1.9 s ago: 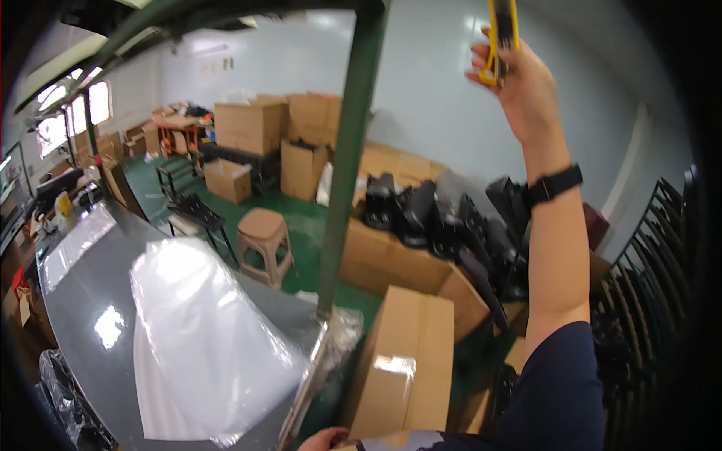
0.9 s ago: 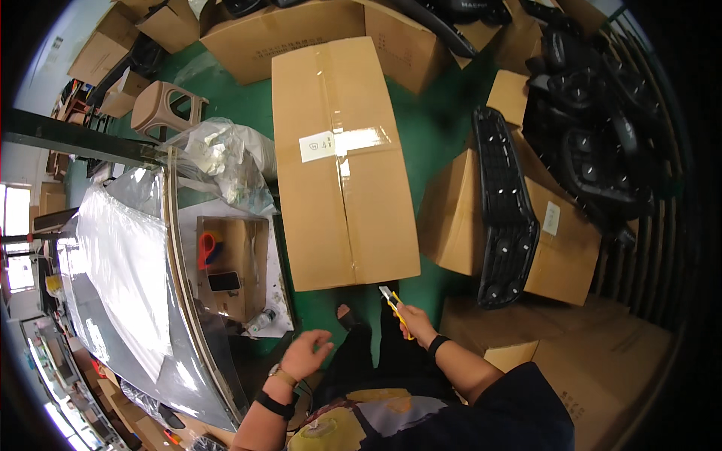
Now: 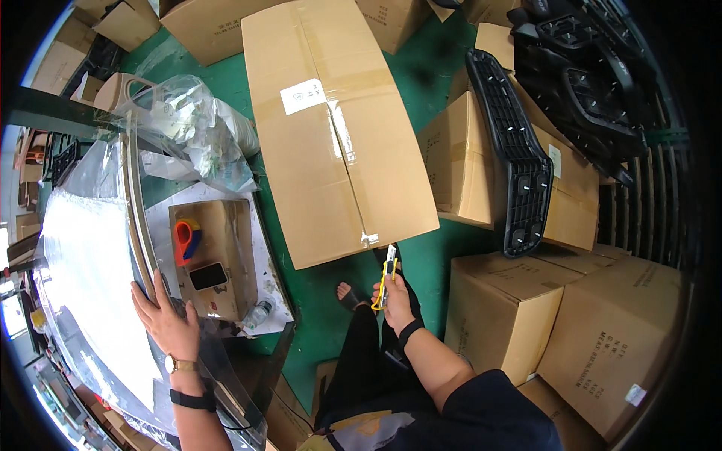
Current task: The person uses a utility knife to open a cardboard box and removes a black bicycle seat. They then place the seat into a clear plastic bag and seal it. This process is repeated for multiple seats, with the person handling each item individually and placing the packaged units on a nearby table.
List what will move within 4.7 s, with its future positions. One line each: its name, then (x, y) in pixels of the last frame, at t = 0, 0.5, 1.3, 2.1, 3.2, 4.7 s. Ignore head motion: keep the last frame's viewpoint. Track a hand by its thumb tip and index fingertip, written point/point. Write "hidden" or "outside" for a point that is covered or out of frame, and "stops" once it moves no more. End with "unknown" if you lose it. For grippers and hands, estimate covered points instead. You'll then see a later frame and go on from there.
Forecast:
yellow utility knife: (386, 276) (341, 288) (426, 214) (373, 100) (334, 10) (284, 260)
long cardboard box: (337, 133) (337, 133) (322, 126) (287, 120) (310, 73) (286, 158)
left hand: (181, 308)/(154, 272) (182, 306)/(156, 271) (192, 310)/(163, 276) (197, 308)/(171, 280) (346, 236)/(337, 245) (320, 253)/(316, 263)
right hand: (388, 275)/(383, 275) (341, 291)/(339, 291) (415, 218)/(420, 223) (369, 88)/(369, 95) (336, 8)/(339, 10) (285, 251)/(278, 254)

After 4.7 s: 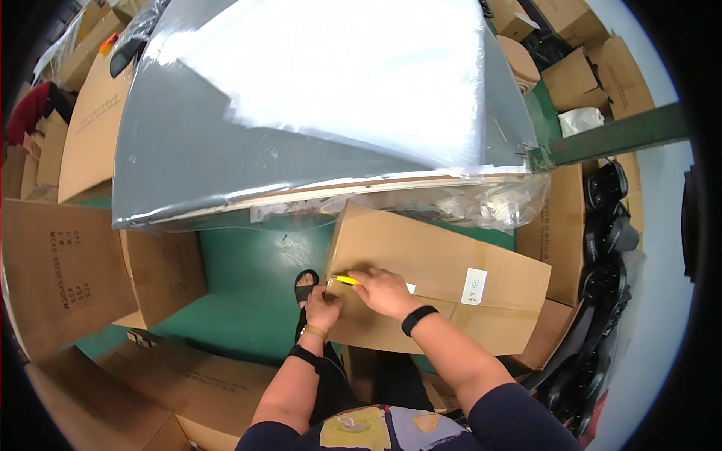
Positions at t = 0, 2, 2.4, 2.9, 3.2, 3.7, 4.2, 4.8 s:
yellow utility knife: (349, 281) (522, 322) (480, 314) (525, 323) (520, 319) (547, 320) (470, 270) (493, 295)
long cardboard box: (434, 288) (447, 296) (447, 296) (448, 297) (446, 295) (457, 291) (433, 288) (433, 288)
left hand: (340, 297)/(328, 287) (354, 305)/(338, 292) (409, 327)/(405, 312) (405, 333)/(405, 322) (402, 331)/(400, 322) (438, 327)/(439, 301) (435, 278)/(425, 267) (453, 285)/(460, 266)
right hand: (359, 287)/(355, 273) (525, 325)/(521, 319) (489, 320)/(485, 310) (532, 330)/(530, 323) (528, 324)/(526, 318) (545, 329)/(549, 324) (474, 280)/(474, 269) (497, 302)/(490, 299)

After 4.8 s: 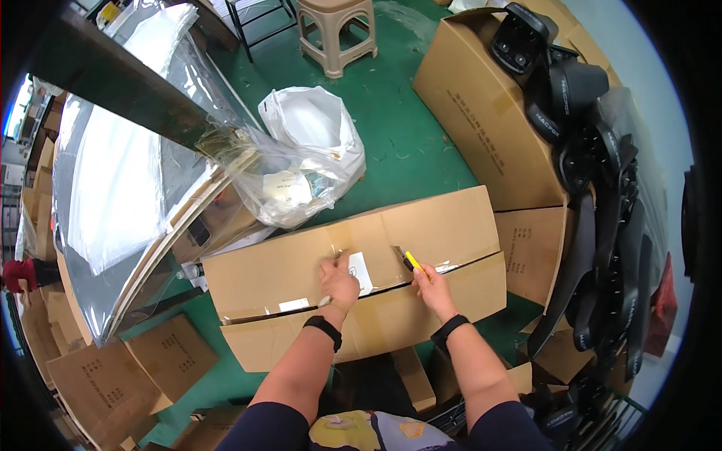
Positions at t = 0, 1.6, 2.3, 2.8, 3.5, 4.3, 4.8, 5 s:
yellow utility knife: (411, 262) (400, 270) (394, 277) (386, 309) (346, 315) (377, 278) (360, 272) (383, 298)
white paper label: (359, 273) (357, 287) (356, 289) (350, 285) (346, 280) (323, 250) (288, 271) (266, 312)
left hand: (350, 276)/(346, 253) (355, 273)/(357, 269) (353, 287)/(355, 280) (347, 283)/(347, 277) (350, 275)/(349, 267) (313, 236)/(318, 236) (280, 251)/(286, 255) (277, 297)/(271, 296)
right hand: (415, 270)/(413, 266) (407, 278)/(404, 276) (398, 292)/(398, 273) (390, 330)/(389, 305) (350, 336)/(342, 315) (383, 291)/(384, 273) (369, 278)/(365, 279) (384, 287)/(378, 302)

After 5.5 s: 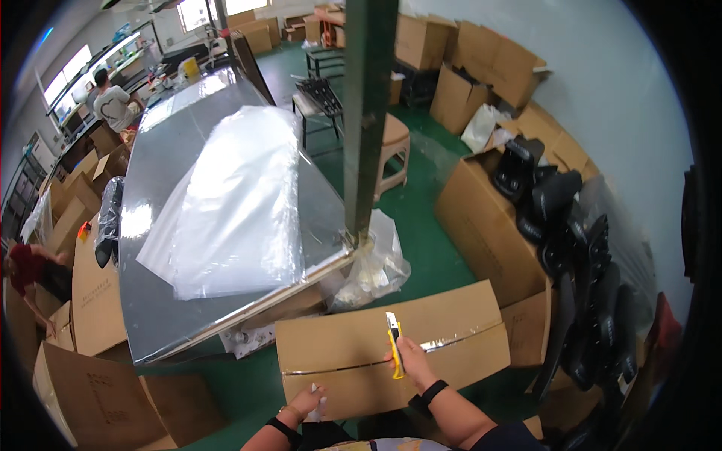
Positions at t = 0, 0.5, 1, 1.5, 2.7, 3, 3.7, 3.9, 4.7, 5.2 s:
yellow utility knife: (395, 344) (503, 241) hidden hidden hidden hidden hidden hidden hidden hidden
white paper label: (316, 404) hidden hidden hidden (256, 348) (320, 344) hidden hidden hidden hidden
left hand: (324, 390)/(325, 390) (287, 366)/(290, 366) (263, 361)/(260, 365) (240, 370)/(243, 374) (217, 328)/(247, 330) (290, 345)/(288, 336) (249, 326)/(230, 313) (249, 325)/(230, 314) (248, 321)/(229, 309) (247, 314)/(230, 304)
right hand: (399, 339)/(389, 347) (526, 235)/(515, 237) unknown

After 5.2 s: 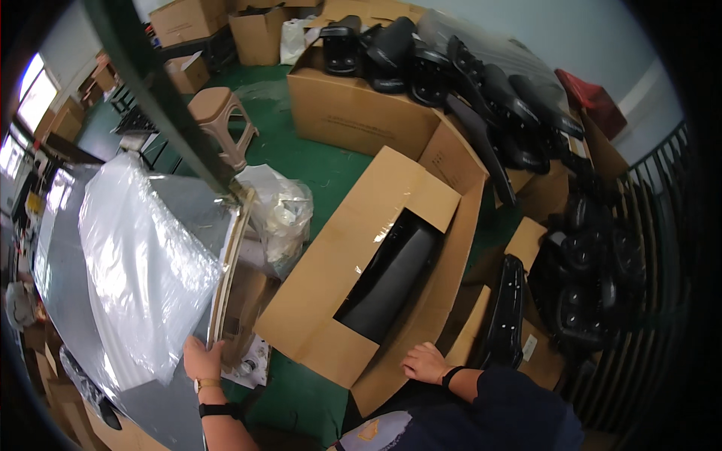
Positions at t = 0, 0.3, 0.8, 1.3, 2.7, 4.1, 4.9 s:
long cardboard box: (372, 271) (394, 262) (383, 264) (388, 276) (395, 252) (367, 251) (368, 252)
left hand: (221, 346)/(202, 351) (213, 347)/(197, 351) (336, 379)/(338, 384) (335, 390)/(332, 390) (368, 345)/(371, 353) (289, 354)/(285, 334) (298, 363)/(293, 350)
right hand: (406, 367)/(407, 366) (404, 351)/(400, 335) (395, 329)/(403, 309) (417, 346)/(434, 338) (418, 321)/(433, 308) (352, 361)/(361, 360) (404, 332)/(402, 340)

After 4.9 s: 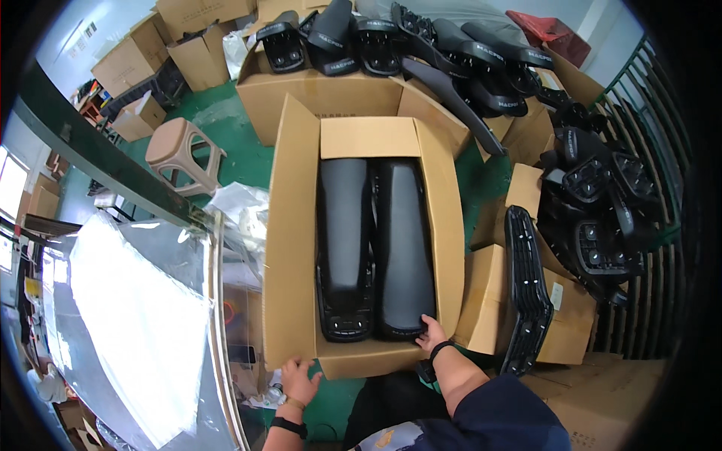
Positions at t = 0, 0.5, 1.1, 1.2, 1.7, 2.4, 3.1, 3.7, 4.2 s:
long cardboard box: (363, 242) (360, 238) (368, 227) (366, 240) stops
black MACFOX bicycle seat: (404, 248) (404, 244) (401, 234) (411, 233) (424, 261) (141, 417) (130, 424) stops
left hand: (322, 376)/(314, 365) (305, 361)/(267, 341) (324, 371)/(309, 363) (324, 381)/(312, 376) (392, 372)/(372, 346) outside/(178, 448) (252, 439)/(240, 437) (258, 428)/(232, 429) (255, 424)/(233, 428)
right hand: (425, 315)/(425, 323) (421, 308)/(421, 317) (429, 277)/(417, 281) (443, 268)/(430, 271) (538, 322)/(514, 304) (176, 397)/(181, 402) (249, 329)/(250, 326) (279, 220)/(280, 205) (267, 203)/(266, 199)

